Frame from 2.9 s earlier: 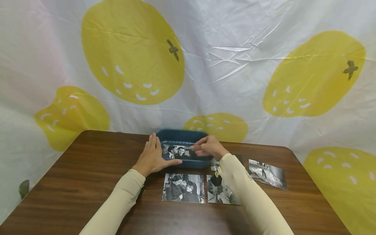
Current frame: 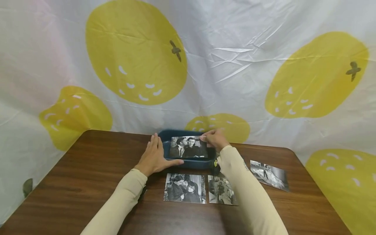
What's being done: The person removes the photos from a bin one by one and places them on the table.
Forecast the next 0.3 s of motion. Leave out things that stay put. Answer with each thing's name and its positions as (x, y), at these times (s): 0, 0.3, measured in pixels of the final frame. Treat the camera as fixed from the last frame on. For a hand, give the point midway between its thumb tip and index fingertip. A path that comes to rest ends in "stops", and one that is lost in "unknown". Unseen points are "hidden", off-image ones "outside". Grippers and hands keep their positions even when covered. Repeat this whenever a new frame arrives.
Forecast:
black-and-white photo of two men: (189, 147) (201, 145)
right hand: (202, 136) (215, 135)

